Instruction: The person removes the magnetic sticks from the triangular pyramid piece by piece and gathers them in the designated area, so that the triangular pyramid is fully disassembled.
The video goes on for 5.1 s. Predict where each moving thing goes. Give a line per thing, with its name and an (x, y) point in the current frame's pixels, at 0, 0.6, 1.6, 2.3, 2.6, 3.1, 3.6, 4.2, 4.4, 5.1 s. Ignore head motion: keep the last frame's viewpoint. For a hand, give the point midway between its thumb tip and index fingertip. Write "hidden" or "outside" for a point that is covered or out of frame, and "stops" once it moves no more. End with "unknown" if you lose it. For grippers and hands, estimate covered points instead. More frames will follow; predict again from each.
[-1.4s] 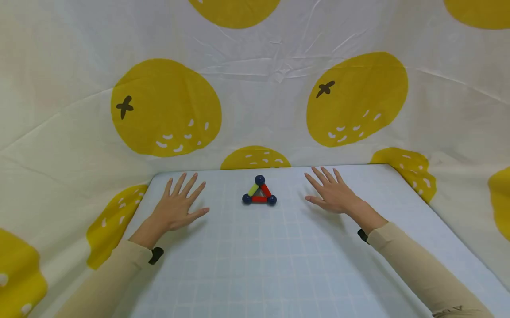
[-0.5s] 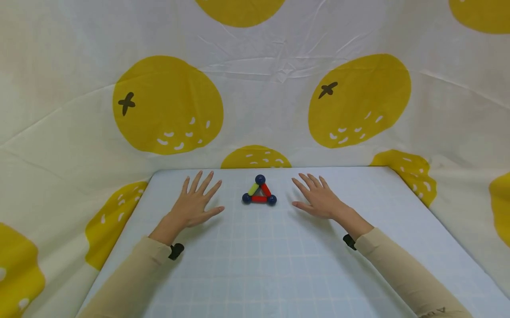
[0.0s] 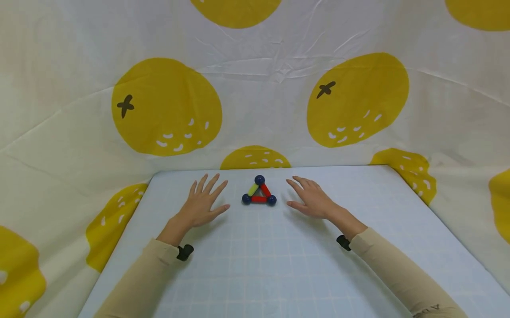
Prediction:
dark blue magnetic ball: (260, 180) (260, 180) (260, 180) (260, 180) (260, 180) (260, 180) (257, 180) (249, 180) (246, 181) (237, 189)
dark blue magnetic ball: (246, 200) (246, 200) (246, 200) (246, 200) (246, 200) (246, 200) (248, 203) (249, 205) (249, 207) (252, 212)
lime green magnetic stick: (253, 190) (253, 190) (253, 190) hidden hidden hidden hidden (250, 193) (249, 194) (245, 201)
red magnetic stick: (265, 190) (265, 190) (265, 190) (266, 187) (266, 187) (266, 187) (265, 187) (272, 188) (275, 189) (280, 190)
left hand: (225, 195) (231, 188) (248, 179) (259, 179) (261, 180) (261, 180) (257, 179) (251, 178) (247, 179) (235, 189)
right hand: (287, 193) (280, 191) (268, 189) (261, 191) (261, 191) (261, 191) (262, 192) (268, 192) (271, 193) (277, 194)

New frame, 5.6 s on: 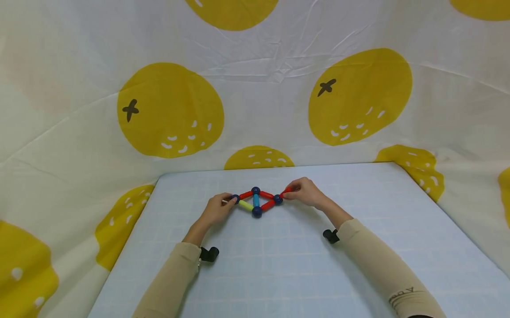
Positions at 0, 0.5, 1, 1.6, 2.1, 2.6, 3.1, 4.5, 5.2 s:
right hand: (284, 196) (288, 200) (288, 202) (265, 193) (244, 195) (241, 198) (242, 201) (253, 196) (248, 205)

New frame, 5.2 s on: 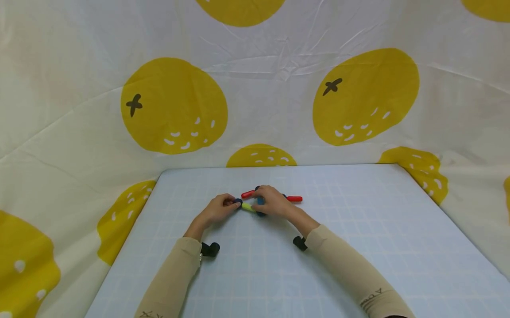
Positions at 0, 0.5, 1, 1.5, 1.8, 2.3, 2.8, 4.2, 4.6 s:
dark blue magnetic ball: (237, 202) (238, 203) (238, 202) (236, 202) (232, 194) (235, 180) stops
left hand: (236, 204) (235, 205) (236, 205) (234, 204) (231, 195) (233, 182) (233, 182) (241, 197) (246, 199)
right hand: (250, 204) (244, 209) (243, 209) (244, 212) (245, 211) (248, 211) (248, 211) (260, 188) (258, 189)

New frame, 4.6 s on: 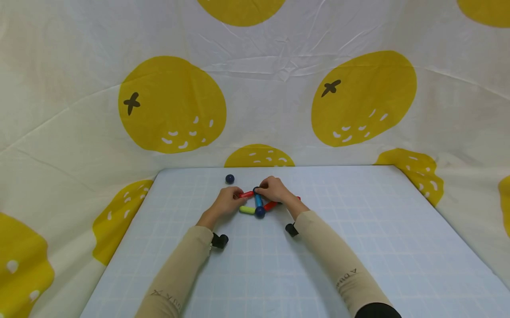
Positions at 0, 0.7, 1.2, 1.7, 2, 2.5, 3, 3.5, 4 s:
red magnetic stick: (247, 194) (246, 193) (244, 192) (222, 193) (209, 194) stops
left hand: (244, 199) (243, 198) (241, 198) (218, 198) (207, 199) (203, 200) (200, 202) (199, 201) (228, 211)
right hand: (256, 190) (255, 191) (256, 191) (256, 191) (256, 191) (256, 191) (259, 190) (266, 196) (259, 211)

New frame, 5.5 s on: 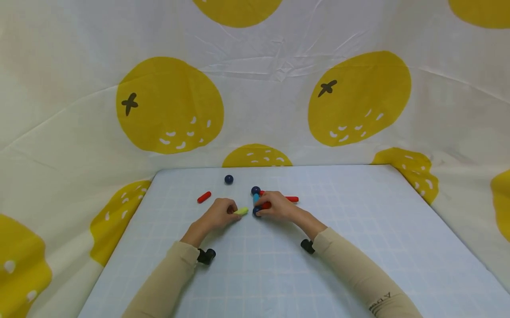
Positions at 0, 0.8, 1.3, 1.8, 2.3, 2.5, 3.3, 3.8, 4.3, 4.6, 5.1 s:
lime green magnetic stick: (241, 212) (196, 211) stops
left hand: (237, 217) (191, 215) (188, 212) (186, 206) (223, 210) (241, 213) (257, 213) (250, 211) stops
right hand: (254, 212) (255, 213) (254, 213) (260, 209) (263, 209) (262, 210) (265, 211) (266, 212) (267, 211) (263, 201) (254, 197)

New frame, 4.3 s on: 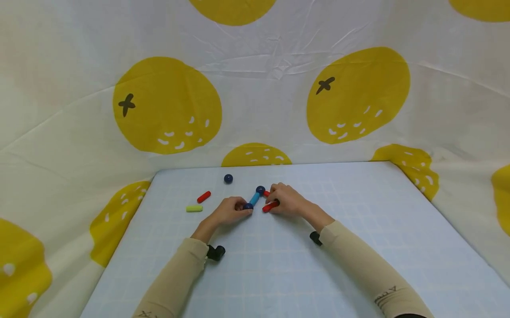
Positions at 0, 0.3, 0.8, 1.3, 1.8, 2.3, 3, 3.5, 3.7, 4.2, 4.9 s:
dark blue magnetic ball: (249, 207) (248, 206) (248, 207) (248, 207) (249, 208) (239, 197) (239, 182) (243, 184) stops
left hand: (248, 210) (248, 210) (248, 210) (248, 211) (249, 213) (239, 199) (239, 185) (237, 187) (239, 193) (249, 205) (251, 204)
right hand: (266, 210) (262, 200) (254, 196) (252, 201) (252, 201) (252, 201) (252, 201) (256, 194) stops

